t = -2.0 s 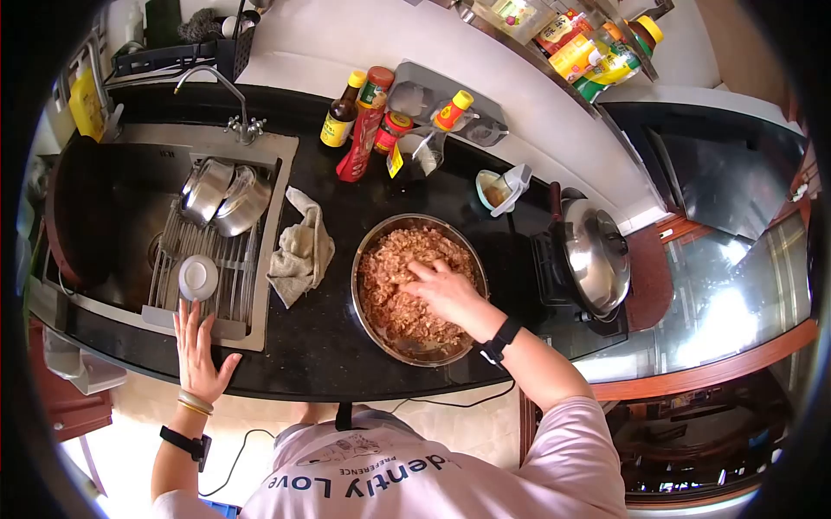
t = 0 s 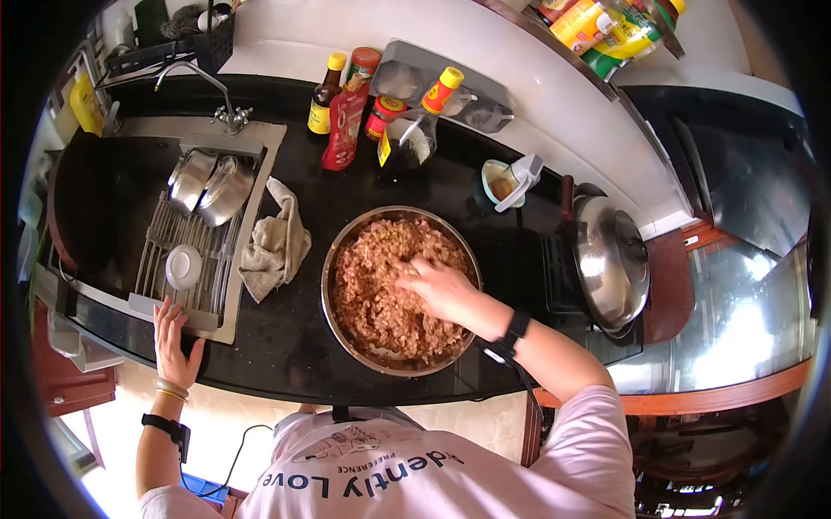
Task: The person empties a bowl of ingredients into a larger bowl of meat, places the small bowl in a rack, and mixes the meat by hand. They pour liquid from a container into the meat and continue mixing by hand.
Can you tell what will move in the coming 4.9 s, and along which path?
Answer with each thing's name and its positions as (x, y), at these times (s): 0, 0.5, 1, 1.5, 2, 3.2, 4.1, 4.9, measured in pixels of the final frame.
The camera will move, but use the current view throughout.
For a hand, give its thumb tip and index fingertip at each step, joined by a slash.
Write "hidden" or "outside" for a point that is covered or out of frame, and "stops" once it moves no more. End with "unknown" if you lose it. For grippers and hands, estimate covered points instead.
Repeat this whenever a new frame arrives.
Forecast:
right hand: (426, 301)/(394, 290) (430, 324)/(387, 305) (430, 304)/(386, 286) (430, 299)/(396, 265) (425, 313)/(376, 302) (414, 303)/(390, 275) (416, 296)/(394, 287) (428, 297)/(426, 277)

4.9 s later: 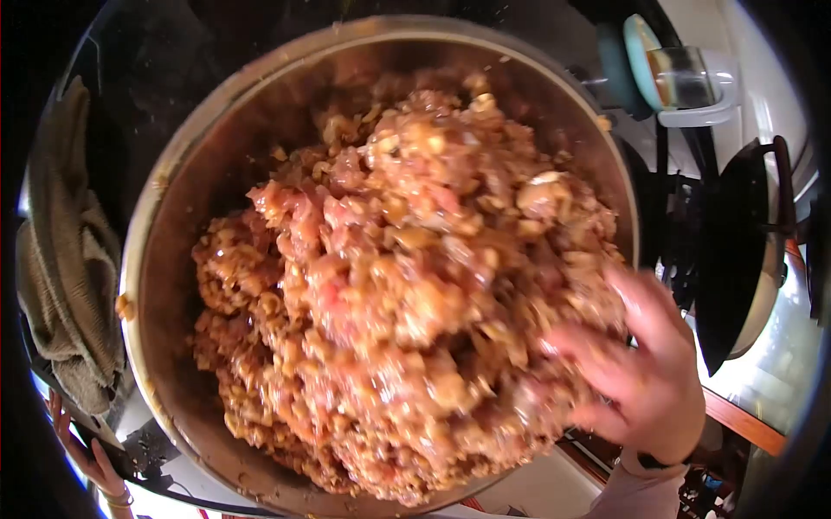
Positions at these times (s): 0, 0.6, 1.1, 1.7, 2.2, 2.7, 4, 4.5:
minced meat mixture: (409, 292) (454, 349) (466, 442) (438, 396) (427, 393) (420, 424) (431, 409) (437, 450)
right hand: (523, 399)/(533, 345) (542, 466)/(477, 479) (536, 488)/outside (463, 453)/(359, 456) (433, 414)/(291, 207) (341, 472)/(228, 366) (390, 468)/(303, 449) (331, 518)/(303, 490)

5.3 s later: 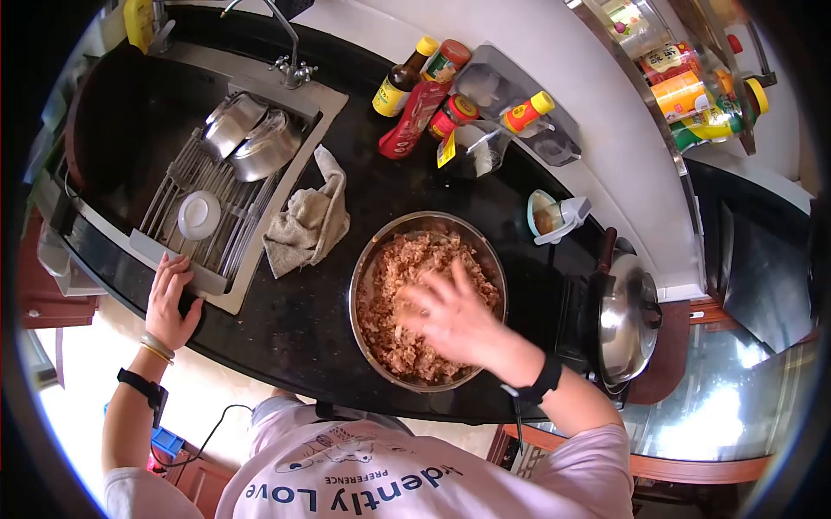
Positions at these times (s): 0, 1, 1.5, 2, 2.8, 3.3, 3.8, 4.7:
right hand: (425, 330)/(405, 320) (409, 366)/(404, 365) (424, 351)/(416, 351) (406, 319)/(406, 322) (419, 384)/(419, 388) (405, 316)/(386, 299) (370, 365)/(364, 339) (474, 340)/(496, 320)

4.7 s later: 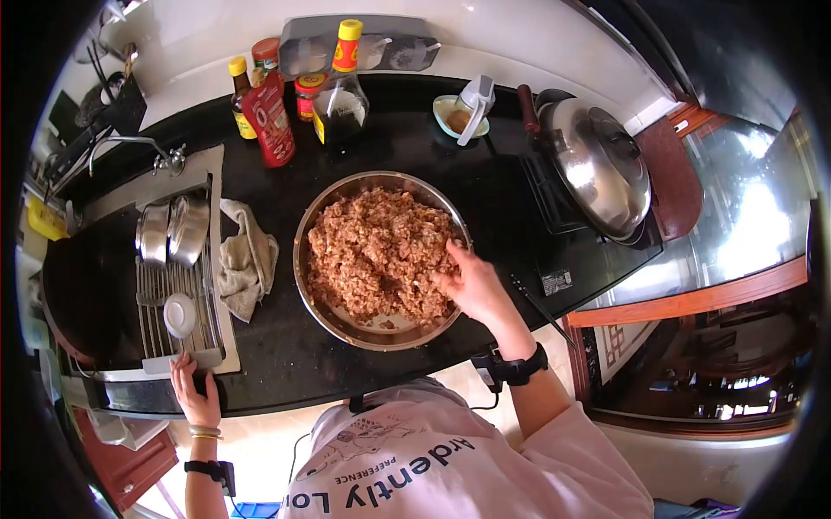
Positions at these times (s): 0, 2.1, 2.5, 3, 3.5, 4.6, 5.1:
minced meat mixture: (380, 256) (395, 208) (389, 236) (381, 248) (387, 255) (378, 252) (380, 256)
right hand: (435, 272)/(448, 241) (406, 281)/(381, 241) (418, 246)/(399, 223) (403, 274)/(390, 228) (426, 228)/(417, 221) (378, 313)/(367, 253) (430, 315)/(431, 246)

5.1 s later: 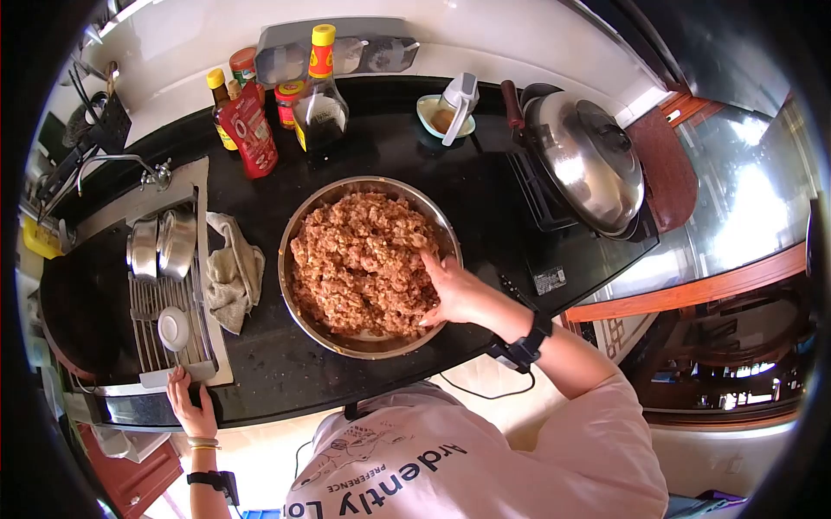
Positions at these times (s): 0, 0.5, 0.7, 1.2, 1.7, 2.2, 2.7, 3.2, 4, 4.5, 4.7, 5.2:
right hand: (417, 321)/(415, 251) (372, 305)/(358, 242) (386, 281)/(375, 270) (387, 292)/(370, 294) (408, 295)/(393, 231) (381, 287)/(365, 269) (391, 283)/(370, 278) (401, 266)/(364, 246) (389, 311)/(356, 309) (390, 284)/(333, 249) (400, 301)/(353, 262) (401, 293)/(363, 285)

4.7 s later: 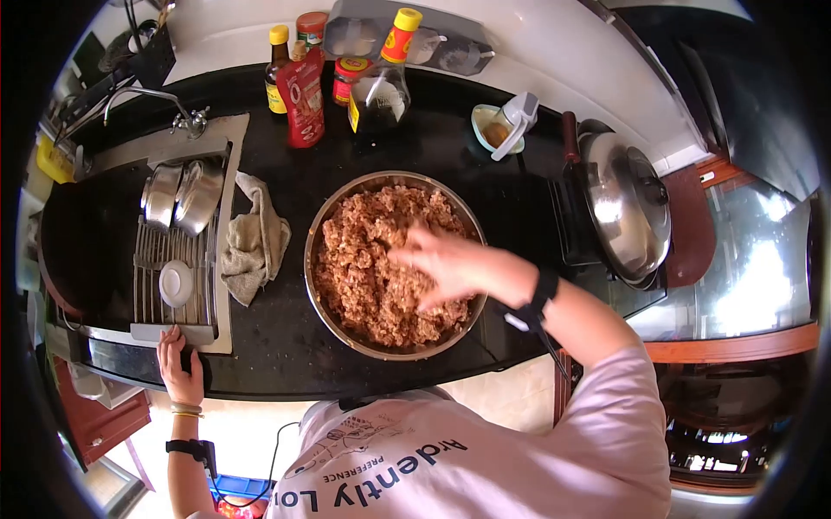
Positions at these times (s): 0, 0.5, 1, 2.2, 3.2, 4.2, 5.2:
right hand: (426, 308)/(387, 258) (428, 300)/(392, 284) (423, 315)/(386, 289) (340, 229)/(326, 223) (318, 225)/(301, 228) (358, 310)/(349, 297) (397, 291)/(381, 285)

